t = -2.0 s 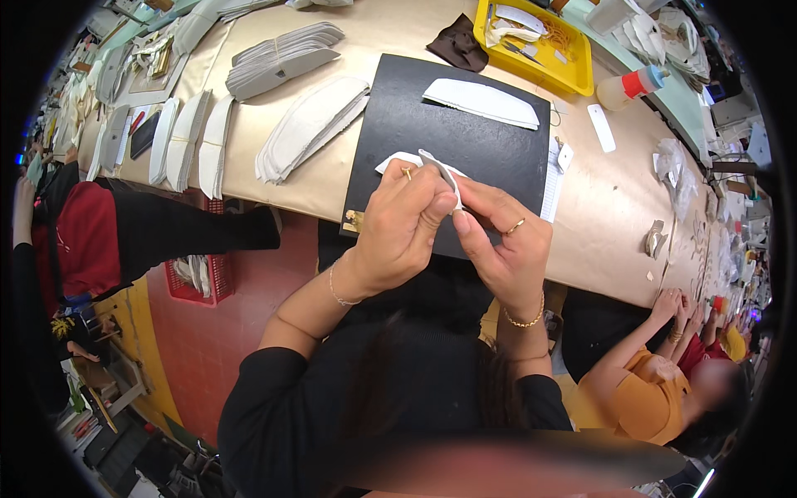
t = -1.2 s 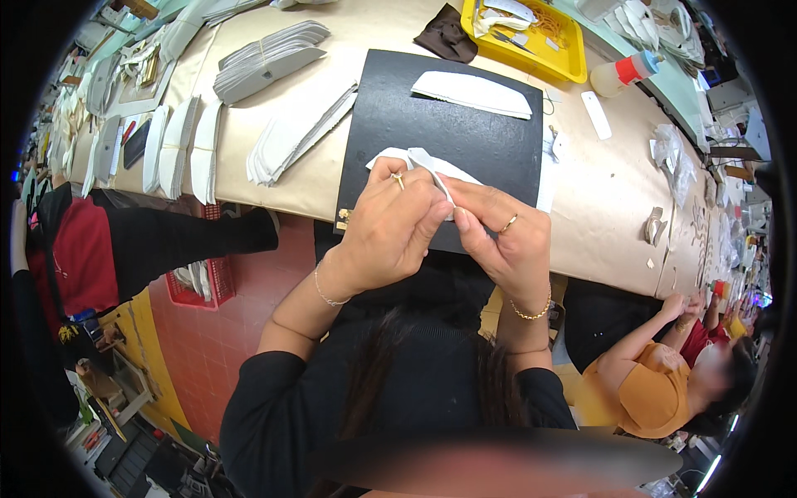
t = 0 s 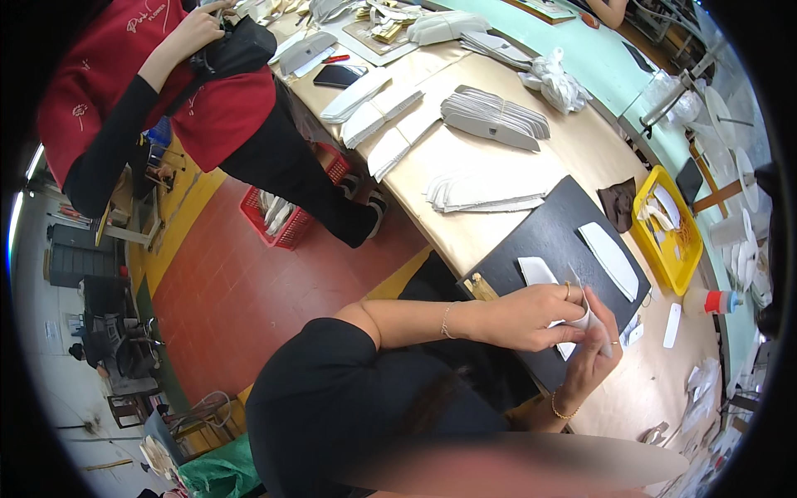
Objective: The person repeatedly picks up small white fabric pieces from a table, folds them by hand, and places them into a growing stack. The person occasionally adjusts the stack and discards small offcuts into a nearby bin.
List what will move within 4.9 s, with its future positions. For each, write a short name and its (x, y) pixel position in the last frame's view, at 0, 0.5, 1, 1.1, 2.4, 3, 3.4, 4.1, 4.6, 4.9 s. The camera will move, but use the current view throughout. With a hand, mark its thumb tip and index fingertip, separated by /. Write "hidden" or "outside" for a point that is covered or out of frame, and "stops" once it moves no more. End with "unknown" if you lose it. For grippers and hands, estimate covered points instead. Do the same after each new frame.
curved white fabric piece: (588, 317) (654, 280) (652, 141) (676, 175) hidden hidden hidden hidden hidden hidden
curved white fabric piece: (543, 281) (543, 281) (543, 281) (543, 281) (543, 281) (556, 298) (583, 317) (608, 314) (606, 306) (609, 306)
translucent backing paper: hidden hidden (688, 138) (698, 167) (661, 252) hidden hidden hidden hidden hidden
left hand: (575, 345)/(565, 332) (656, 321)/(647, 313) (691, 158)/(683, 159) (679, 206)/(665, 202) (448, 193)/(426, 193) (526, 281)/(526, 262) (539, 281)/(525, 291) (573, 311)/(559, 329) (574, 320)/(560, 329) (574, 321)/(558, 328)
right hand: (598, 329)/(593, 298) (691, 296)/(672, 282) (700, 120)/(694, 115) (701, 129)/(697, 127) (646, 243)/(654, 244) (557, 294)/(573, 273) (528, 307)/(544, 291) (559, 330)/(569, 321) (562, 332)/(570, 325) (568, 328)/(572, 322)

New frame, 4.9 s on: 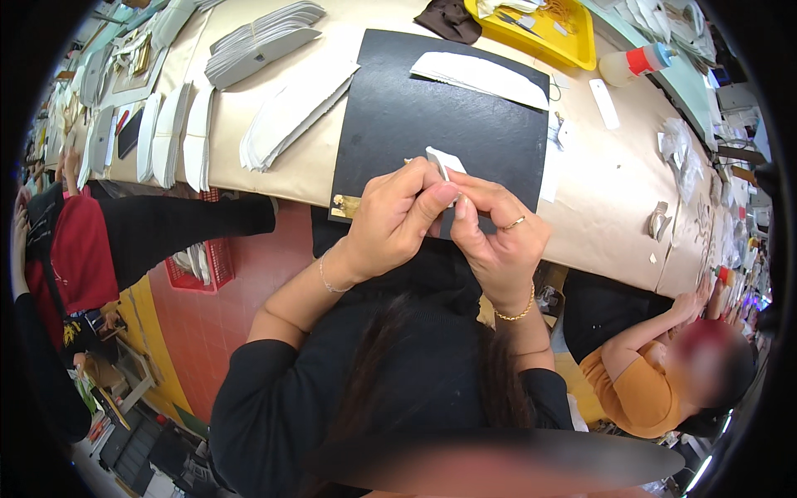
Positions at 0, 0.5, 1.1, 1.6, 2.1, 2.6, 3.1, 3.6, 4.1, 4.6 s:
curved white fabric piece: (445, 167) (494, 193) (533, 306) (466, 218) (462, 224) (437, 302) (405, 345) (419, 221) (431, 286) (578, 111)
translucent backing paper: hidden hidden hidden hidden hidden hidden (504, 315) (499, 294) (493, 267) (621, 84)
left hand: (450, 187)/(442, 204) (445, 214)/(426, 223) (433, 225)/(415, 246) (432, 280)/(394, 239) (446, 270)/(445, 260) (431, 305)/(396, 288) (373, 356)/(326, 335) (430, 241)/(429, 221) (451, 245)/(442, 242) (573, 112)/(559, 102)
right hand: (453, 197)/(454, 187) (426, 254)/(466, 225) (510, 252)/(516, 269) (415, 271)/(426, 261) (432, 300)/(468, 271) (483, 282)/(496, 296) (515, 333)/(543, 334) (456, 281)/(498, 288) (436, 276)/(455, 202) (592, 80)/(580, 77)

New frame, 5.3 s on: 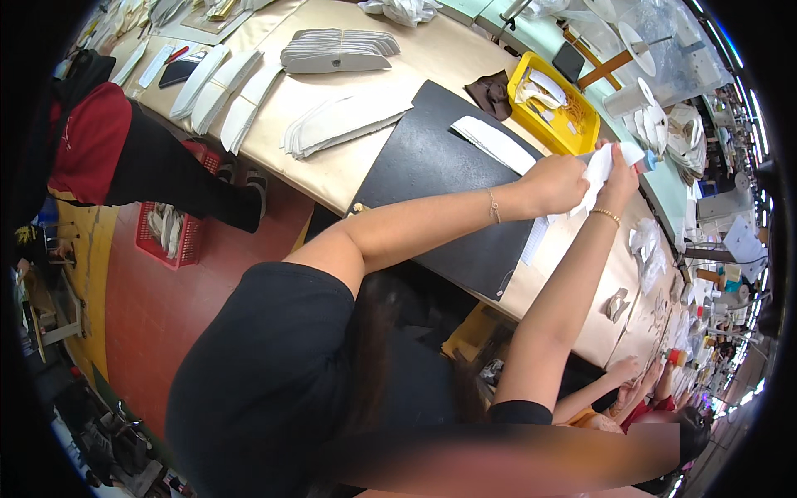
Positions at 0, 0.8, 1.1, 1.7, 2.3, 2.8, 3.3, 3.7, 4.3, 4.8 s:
curved white fabric piece: (594, 178) (396, 172) (403, 85) (347, 108) hidden hidden hidden hidden hidden hidden
thick stack of white fabric pieces: (345, 122) (345, 122) (345, 122) (346, 121) (363, 132) (345, 137) (352, 144) (344, 142) (343, 138) (315, 144)
rubber band: hidden hidden hidden hidden hidden hidden hidden hidden (550, 198) (583, 203)
translucent backing paper: (629, 154) (662, 234) hidden hidden hidden hidden hidden hidden hidden hidden
left hand: (581, 183)/(570, 183) (417, 165)/(416, 170) (363, 103)/(372, 88) (338, 120)/(311, 95) (367, 148)/(340, 116) (352, 152)/(337, 101) (366, 160)/(353, 109) (355, 155)/(338, 121) (349, 154)/(332, 118) (325, 138)/(317, 120)
right hand: (612, 143)/(612, 144) (670, 213)/(672, 214) (609, 131)/(622, 114) (453, 153)/(467, 124) (463, 155)/(468, 143) (465, 157)/(466, 151) (471, 157)/(472, 150) (465, 157)/(469, 145) (549, 203)/(555, 200) (574, 200)/(574, 199)

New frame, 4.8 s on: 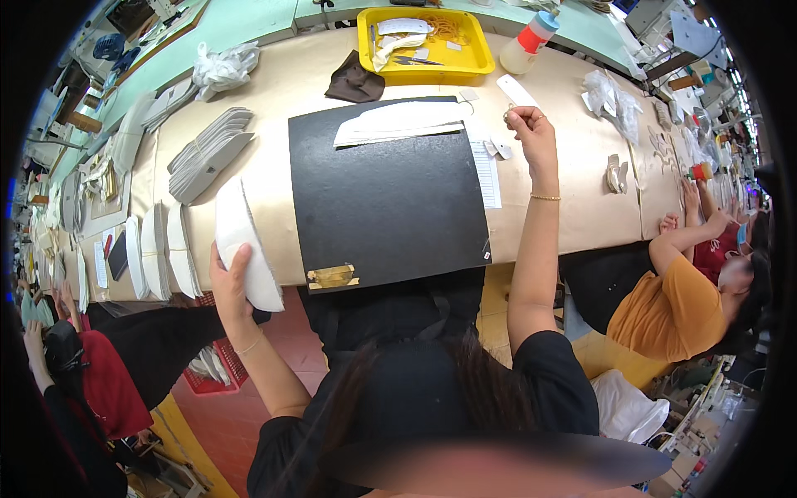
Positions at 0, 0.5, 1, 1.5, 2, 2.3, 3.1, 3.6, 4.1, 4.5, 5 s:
thick stack of white fabric pieces: (247, 247) (340, 230) (364, 226) (352, 258) (335, 275) (335, 278) (233, 245) (237, 249) (219, 186) stops
rubber band: (509, 115) (366, 227) (399, 202) (392, 248) (339, 274) (332, 244) hidden hidden hidden hidden hidden
left hand: (245, 243)/(234, 226) (308, 229)/(350, 213) (320, 224)/(373, 204) (357, 270)/(366, 239) (358, 266)/(347, 248) (353, 253)/(326, 224) (235, 246)/(220, 206) (240, 233)/(220, 215) (222, 192)/(201, 185) (186, 140)/(177, 131) (185, 98)/(177, 81)
right hand: (502, 114)/(502, 112) (364, 225)/(364, 198) (400, 216)/(401, 154) (391, 291)/(382, 148) (362, 298)/(289, 233) (348, 298)/(286, 237) (418, 202)/(411, 174) (407, 216)/(396, 199) (407, 229)/(398, 213) (361, 230)/(351, 217) (369, 226)/(360, 219)

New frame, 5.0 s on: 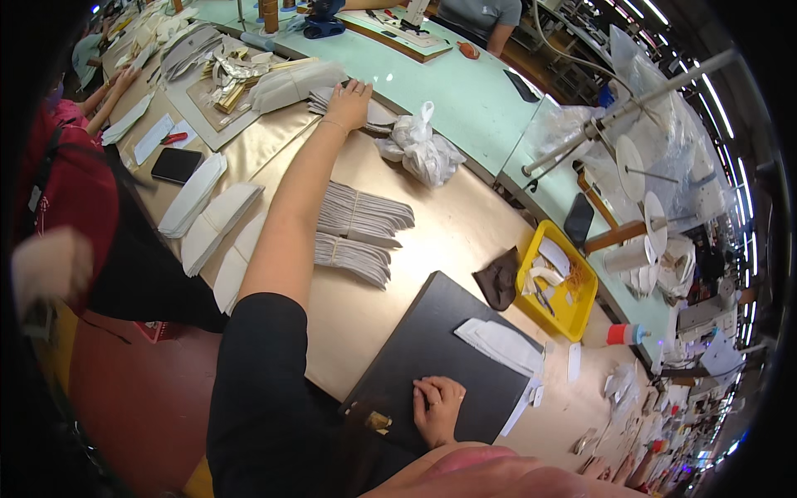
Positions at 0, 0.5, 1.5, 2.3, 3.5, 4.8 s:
thin pile of white fabric pieces: (501, 347) (501, 347) (501, 347) (236, 180) (184, 203) hidden
small banded bundle of grey pieces: (355, 110) (347, 131) (360, 163) stops
banded bundle of white pieces: (237, 264) (237, 264) (237, 264) (237, 264) (239, 252) (343, 150)
left hand: (359, 112)/(367, 88) (341, 145)/(343, 121) (482, 308)/(467, 277) (202, 195)/(199, 180) (247, 227)/(235, 216) (330, 127)/(320, 129)

